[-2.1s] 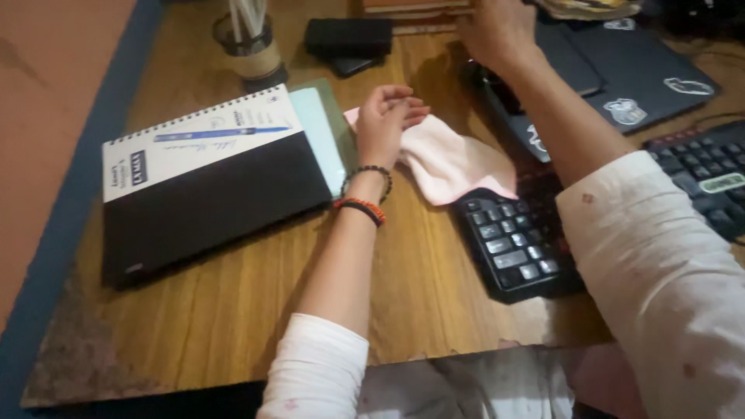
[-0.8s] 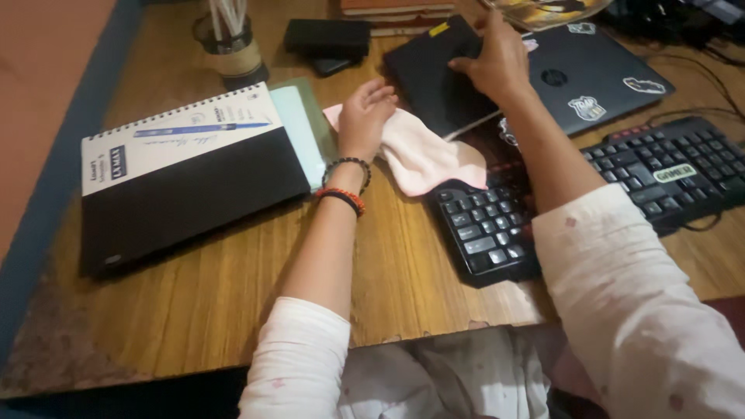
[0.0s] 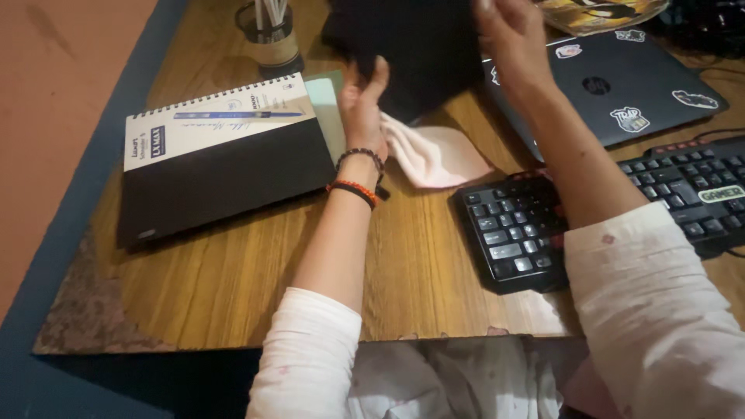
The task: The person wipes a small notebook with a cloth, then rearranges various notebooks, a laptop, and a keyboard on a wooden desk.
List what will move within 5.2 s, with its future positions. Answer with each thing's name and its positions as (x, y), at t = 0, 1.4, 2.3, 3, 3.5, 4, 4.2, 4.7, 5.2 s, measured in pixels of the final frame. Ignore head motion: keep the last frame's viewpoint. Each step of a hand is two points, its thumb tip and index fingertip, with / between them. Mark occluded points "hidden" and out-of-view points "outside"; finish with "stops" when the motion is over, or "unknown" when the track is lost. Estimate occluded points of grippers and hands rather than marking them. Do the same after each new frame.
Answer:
small black notebook with yellow sticker: (417, 52) (433, 62) (441, 55) (461, 53) (463, 58) (448, 55) (444, 51) (464, 36) (449, 46)
pale pink cloth: (433, 155) (486, 17) (465, 60) (462, 56) (511, 5) (522, 10) (526, 12) (481, 17) (426, 23)
left hand: (381, 60)/(359, 56) (399, 73)/(409, 78) (406, 76)/(413, 69) (419, 84)/(425, 65) (426, 80)/(435, 78) (413, 75)/(424, 71) (402, 73)/(410, 69) (374, 56)/(369, 23) (392, 55)/(427, 38)
right hand: (481, 2)/(470, 3) outside (431, 72)/(434, 31) (425, 69)/(407, 34) outside (485, 16)/outside outside outside (424, 88)/(409, 44)

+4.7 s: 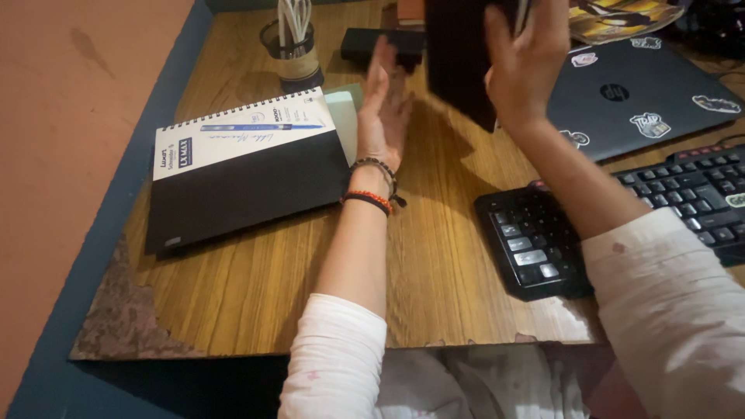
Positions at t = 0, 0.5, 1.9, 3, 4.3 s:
small black notebook with yellow sticker: (468, 52) (453, 61) (431, 67) (458, 62) (421, 36)
pale pink cloth: (483, 33) (431, 42) (487, 52) (433, 26) (464, 40)
left hand: (381, 74)/(376, 43) (398, 72)/(432, 55) (377, 78)/(393, 63) (378, 82)/(420, 66) (399, 85)/(415, 57)
right hand: (487, 12)/outside (430, 103)/(414, 62) (491, 50)/(500, 13) (400, 113)/(386, 56) (450, 53)/(474, 17)

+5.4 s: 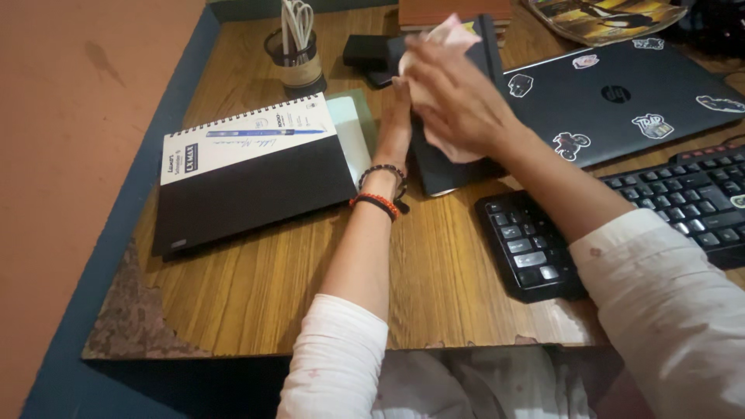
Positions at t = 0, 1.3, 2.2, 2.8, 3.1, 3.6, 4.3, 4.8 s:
small black notebook with yellow sticker: (454, 105) (415, 92) (403, 105) (434, 82) (431, 63) (431, 67) (455, 59) (483, 65)
pale pink cloth: (445, 76) (437, 146) (496, 104) (632, 103) stops
left hand: (398, 83)/(406, 81) (357, 90)/(389, 96) (370, 94)/(373, 98) (390, 47)/(388, 63) (375, 27)/(369, 41) (384, 47)/(373, 55) (416, 41)/(388, 27) (449, 80)/(400, 54)
right hand: (416, 110)/(410, 67) (405, 157)/(400, 136) (507, 49)/(500, 35) (437, 44)/(444, 49) (459, 31)/(461, 34) unknown

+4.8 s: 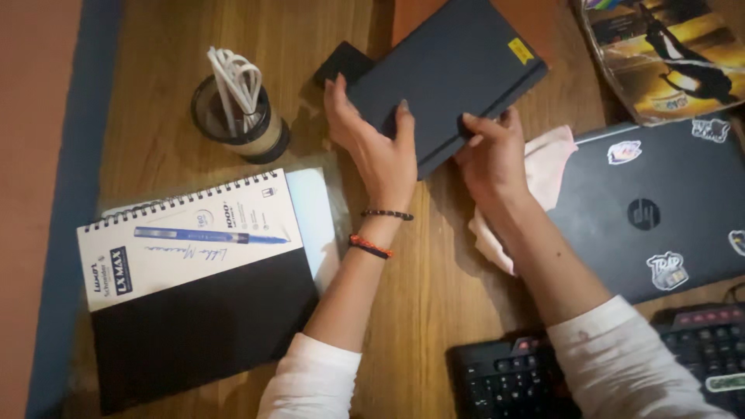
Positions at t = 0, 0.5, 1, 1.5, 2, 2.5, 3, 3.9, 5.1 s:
small black notebook with yellow sticker: (446, 84) (488, 118) (486, 119) (493, 113) (495, 105) (501, 95) (502, 77) (513, 72) (530, 93)
stack of orange-brown notebooks: (477, 17) (477, 17) (477, 17) (477, 17) (477, 17) (477, 17) (477, 17) hidden (527, 54)
left hand: (403, 106)/(340, 75) (432, 147)/(387, 109) (431, 124)/(407, 73) (432, 126)/(417, 70) (424, 119)/(415, 59) (428, 86)/(401, 54) (429, 80)/(411, 59) (417, 38)/(415, 59) (440, 21)/(433, 21)
right hand: (468, 119)/(486, 88) (484, 154)/(500, 122) (477, 129)/(474, 124) (510, 112)/(532, 112) (522, 101)/(541, 108) (534, 98)/(546, 112) (534, 82)/(555, 106) (532, 71)/(560, 50) (534, 115)/(550, 65)

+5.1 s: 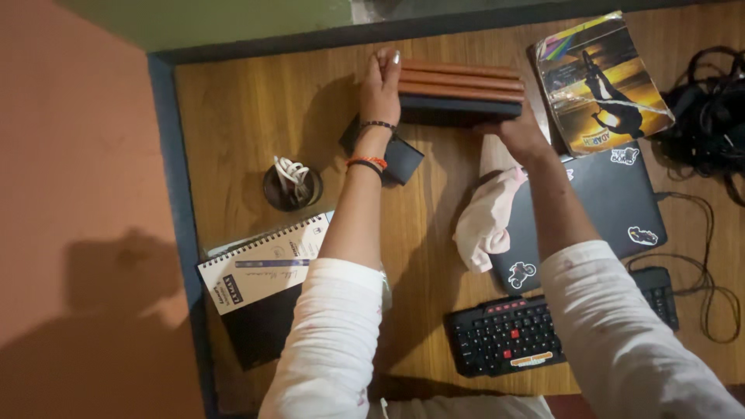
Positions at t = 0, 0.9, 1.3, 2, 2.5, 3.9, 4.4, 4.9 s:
small black notebook with yellow sticker: (458, 111) (448, 110) (444, 104) (447, 114) (478, 134) (463, 139) stops
stack of orange-brown notebooks: (460, 81) (452, 77) (448, 71) (450, 76) (448, 105) (424, 125) stops
pen holder with white cable: (292, 186) (292, 186) (292, 186) (292, 186) (292, 186) (298, 172) (260, 161) (206, 133)
left hand: (396, 58)/(393, 57) (398, 51)/(394, 48) (395, 49)/(392, 50) (400, 58)/(399, 66) (425, 140)/(427, 144) (317, 170)/(296, 188) (263, 146)/(250, 136) (243, 136)/(189, 95)
right hand: (478, 127)/(487, 87) (518, 64)/(506, 66) (513, 61)/(504, 63) (514, 56)/(504, 58) (468, 50)/(480, 48) (337, 142)/(329, 128) (306, 112)/(291, 121) (254, 80)/(241, 93)

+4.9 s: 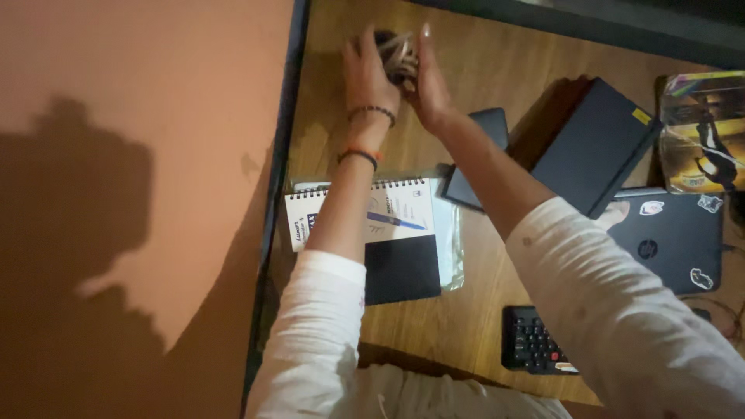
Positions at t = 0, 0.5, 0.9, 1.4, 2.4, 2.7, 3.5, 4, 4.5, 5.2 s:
pen holder with white cable: (393, 56) (366, 26) (344, 3) outside (347, 11) stops
black rectangular power bank: (471, 191) (471, 191) (471, 191) (471, 191) (471, 191) (507, 192) (475, 143) (377, 85) (336, 70) (340, 64)
right hand: (430, 33)/(400, 45) (387, 23)/(378, 5) (395, 111)/(386, 54) (401, 109)/(391, 58) (486, 144)/(502, 111) (481, 195)/(496, 154) (466, 127)/(486, 127) (457, 143)/(454, 123) (437, 154)/(441, 144) (475, 137)/(481, 90)

